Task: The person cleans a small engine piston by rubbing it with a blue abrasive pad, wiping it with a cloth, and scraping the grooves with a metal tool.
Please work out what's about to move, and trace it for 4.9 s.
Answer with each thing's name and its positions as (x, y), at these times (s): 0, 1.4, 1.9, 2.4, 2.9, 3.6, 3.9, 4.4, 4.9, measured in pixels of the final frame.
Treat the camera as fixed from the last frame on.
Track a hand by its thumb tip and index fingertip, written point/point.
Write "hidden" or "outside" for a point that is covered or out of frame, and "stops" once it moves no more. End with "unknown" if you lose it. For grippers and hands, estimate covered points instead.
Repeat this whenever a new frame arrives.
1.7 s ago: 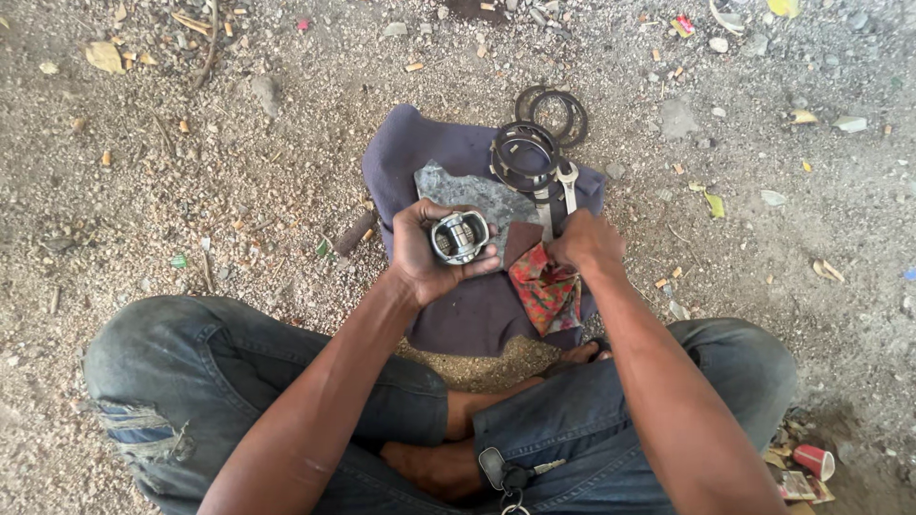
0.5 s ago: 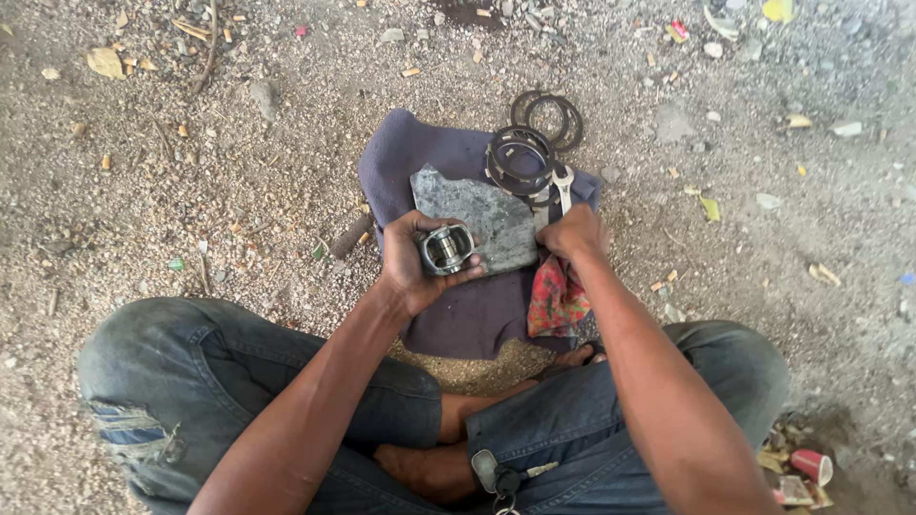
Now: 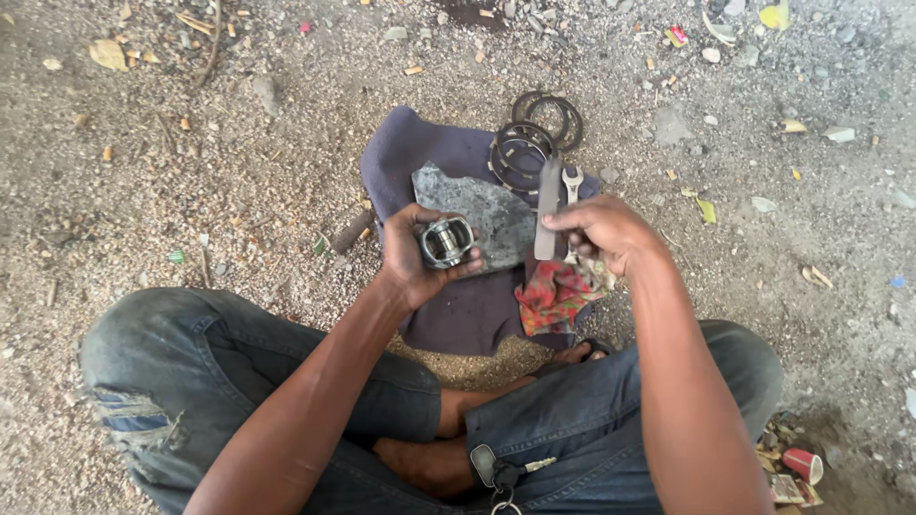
small silver engine piston: (447, 242) (460, 260) (454, 254) (453, 246) (460, 256) (454, 248) (450, 246) (461, 258) (448, 247)
flat metal scraper blade: (548, 209) (502, 234) (512, 232) (510, 230) (501, 220) (517, 227) (510, 237) (516, 206) (501, 246)
steel piston pin: (447, 240) (456, 261) (453, 254) (451, 245) (458, 256) (452, 247) (450, 244) (458, 258) (449, 245)
left hand: (432, 213)/(463, 216) (451, 229)/(479, 249) (445, 224)/(474, 238) (439, 215)/(472, 227) (451, 228)/(473, 240) (442, 217)/(475, 229) (437, 215)/(470, 225) (454, 228)/(479, 240) (435, 216)/(462, 222)
right hand: (550, 226)/(555, 230) (479, 241)/(472, 233) (492, 246)/(483, 236) (483, 231)/(478, 224) (484, 225)/(475, 220) (481, 230)/(478, 222) (480, 232)/(476, 223) (491, 220)/(483, 214) (483, 238)/(471, 228)

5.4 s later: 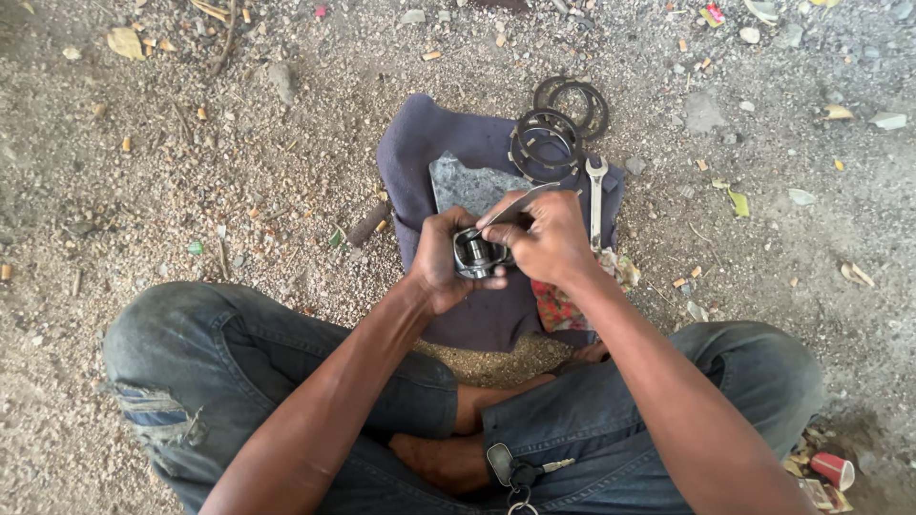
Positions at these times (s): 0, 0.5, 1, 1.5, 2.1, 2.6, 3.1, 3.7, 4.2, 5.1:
small silver engine piston: (479, 253) (459, 249) (456, 246) (465, 247) (454, 237) (457, 237) (460, 245) (464, 252) (467, 252) (436, 223)
flat metal scraper blade: (515, 207) (490, 274) (494, 279) (496, 272) (481, 292) (505, 238) (471, 275) (460, 273) (471, 271) (500, 227)
steel piston pin: (478, 252) hidden hidden hidden hidden (465, 258) hidden hidden hidden (454, 236)
left hand: (472, 217)/(496, 236) (468, 214)/(465, 218) (460, 213)/(465, 220) (466, 214)/(474, 224) (455, 204)/(470, 219) (450, 199)/(466, 208) (477, 214)/(485, 220) (473, 226)/(484, 227) (477, 225)/(487, 223) (433, 198)/(446, 197)
right hand: (487, 230)/(481, 223) (467, 261)/(459, 243) (470, 259)/(461, 243) (479, 261)/(468, 242) (463, 264)/(454, 248) (488, 240)/(480, 227) (469, 266)/(464, 239) (467, 290)/(460, 257) (483, 270)/(473, 252) (549, 244)/(575, 236)

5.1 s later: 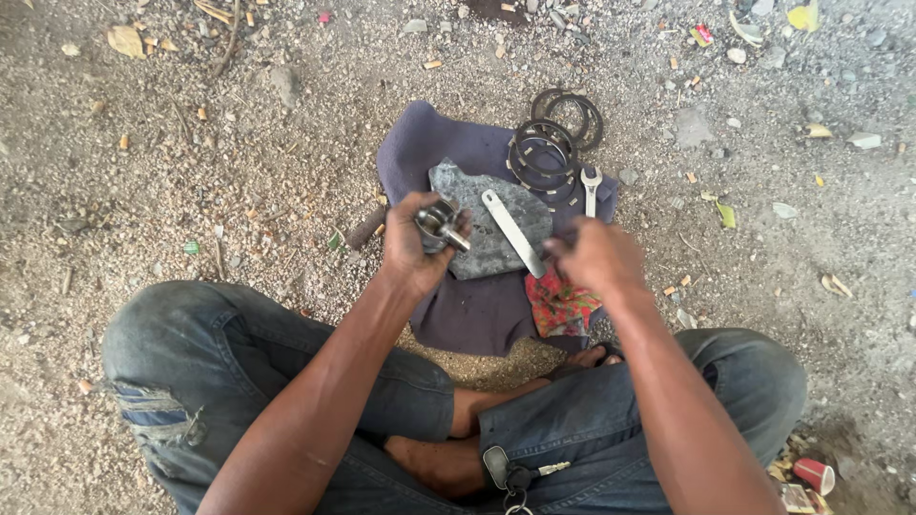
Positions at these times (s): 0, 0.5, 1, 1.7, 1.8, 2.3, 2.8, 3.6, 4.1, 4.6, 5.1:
small silver engine piston: (435, 223) (435, 223) (452, 230) (417, 210) (429, 216) (457, 233) (452, 238) (465, 254) (432, 222) (442, 209) (445, 209)
red patterned rag: (563, 302) (566, 288) (477, 231) (516, 289) (517, 297) (559, 256) stops
steel piston pin: (452, 236) (454, 234) (449, 228) (443, 220) (455, 225) (475, 238) (472, 242) (488, 262) (521, 232) (540, 208) (529, 215)
left hand: (433, 198)/(445, 198) (430, 193)/(444, 200) (451, 200)/(457, 215) (406, 186)/(433, 181) (420, 190)/(448, 184) (449, 208)/(468, 213) (445, 214)/(466, 219) (466, 244)/(478, 233) (425, 193)/(430, 197) (449, 208)/(431, 185) (443, 196)/(446, 196)
right hand: (543, 246)/(567, 240) (557, 280)/(579, 267) (481, 249)/(490, 242) (519, 259)/(524, 249) (520, 254)/(524, 222) (485, 250)/(488, 228) (489, 257)/(490, 243) (493, 257)/(489, 276) (530, 225)/(518, 234) (540, 218)/(532, 212) (517, 226)/(528, 200)

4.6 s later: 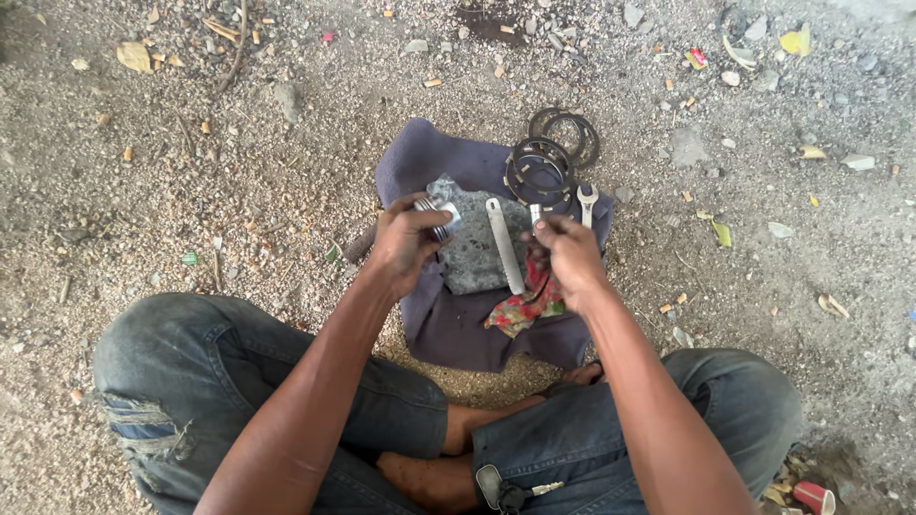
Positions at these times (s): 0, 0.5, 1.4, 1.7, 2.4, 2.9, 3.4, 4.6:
small silver engine piston: (438, 219) (441, 219) (436, 253) (447, 254) (448, 257) (435, 236) (436, 232) (479, 238)
red patterned rag: (528, 300) (528, 300) (442, 255) (452, 254) (454, 263) (505, 282) hidden (525, 263)
blue and brown abrasive pad: (538, 259) (538, 259) (538, 259) (538, 259) (538, 259) (544, 272) (548, 281) (541, 222)
left hand: (445, 217)/(428, 195) (439, 206)/(442, 205) (441, 220)/(467, 230) (462, 215)/(470, 222) (455, 214)/(462, 223) (424, 199)/(454, 203) (420, 196)/(449, 197) (498, 267)/(494, 216)
right hand: (536, 228)/(528, 221) (514, 235)/(525, 209) (440, 271)/(445, 242) (479, 281)/(458, 251) (465, 281)/(454, 283) (539, 294)/(514, 276) (541, 305)/(564, 259) (537, 223)/(545, 214)

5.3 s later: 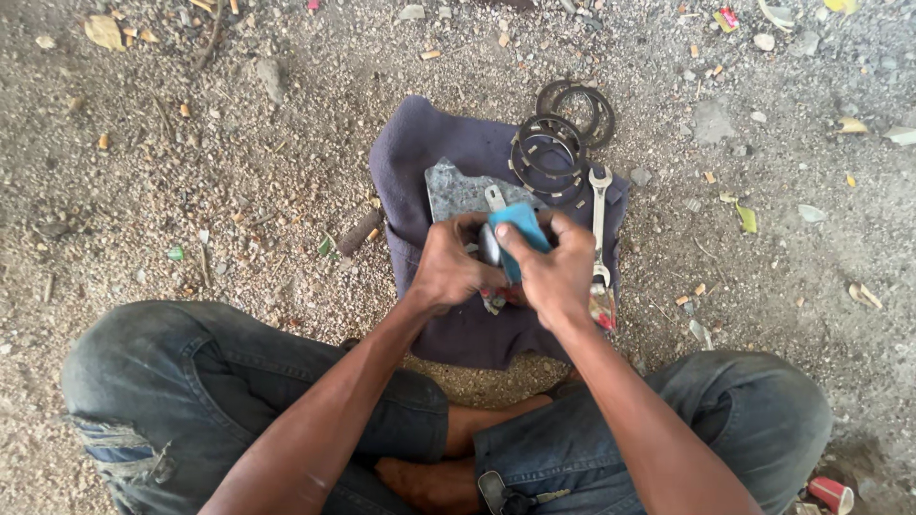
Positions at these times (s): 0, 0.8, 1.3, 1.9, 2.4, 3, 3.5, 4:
small silver engine piston: (488, 245) (489, 242) (488, 237) (527, 209) (537, 217) (472, 254) (458, 257) (464, 252)
flat metal scraper blade: (497, 200) (497, 200) (497, 200) (497, 200) (504, 247) hidden hidden hidden
red patterned rag: (551, 300) (551, 300) (551, 300) (532, 272) (551, 286) (574, 287) stops
blue and brown abrasive pad: (520, 237) (517, 234) (520, 240) (568, 205) (578, 199) (532, 238) (470, 260) (475, 241)
left hand: (507, 279)/(501, 228) (505, 274)/(497, 220) (505, 272)/(487, 207) (522, 312)/(535, 271) (526, 297)/(504, 270) (468, 207)/(490, 219) (459, 210)/(488, 213) (455, 198)/(480, 215)
right hand: (504, 230)/(512, 226) (500, 231)/(514, 226) (498, 238)/(512, 219) (559, 189)/(564, 184) (565, 188)/(568, 177) (534, 226)/(519, 208) (451, 254)/(451, 194) (452, 256)/(471, 183)

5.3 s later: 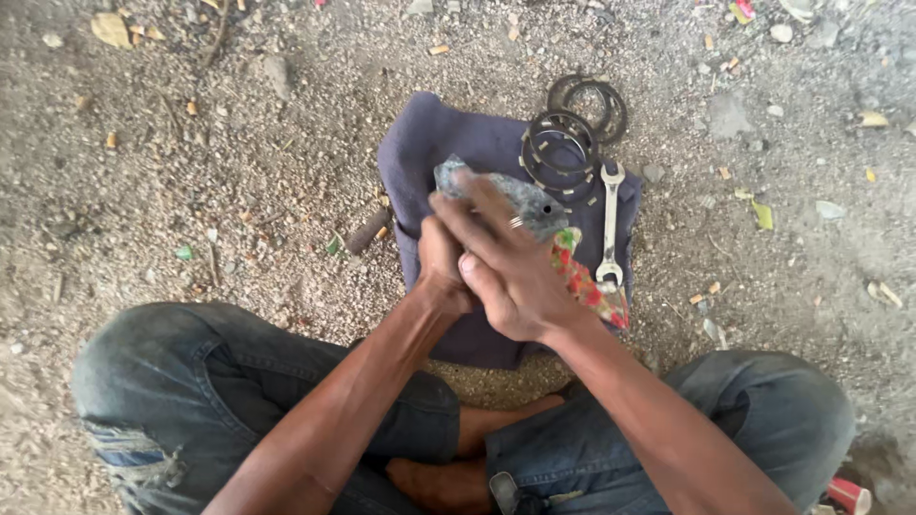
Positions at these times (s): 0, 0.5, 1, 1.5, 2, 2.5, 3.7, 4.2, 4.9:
small silver engine piston: hidden (480, 252) (483, 256) (479, 252) (475, 247) (475, 240) (490, 249) (463, 234) (461, 239)
blue and brown abrasive pad: hidden hidden hidden hidden hidden (520, 212) hidden hidden (477, 233)
left hand: (463, 199)/(489, 200) (465, 200)/(483, 183) (463, 191)/(484, 201) (457, 186)/(486, 186) (440, 174)/(482, 183) (438, 182)/(470, 206) (411, 167)/(489, 209) (396, 153)/(468, 197) (458, 199)/(475, 205)
right hand: (479, 249)/(456, 190) (485, 241)/(451, 194) (485, 246)/(453, 204) (489, 234)/(467, 217) (493, 232)/(465, 185) (506, 221)/(507, 187) (519, 243)/(516, 221) (506, 253)/(504, 238) (481, 262)/(467, 238)

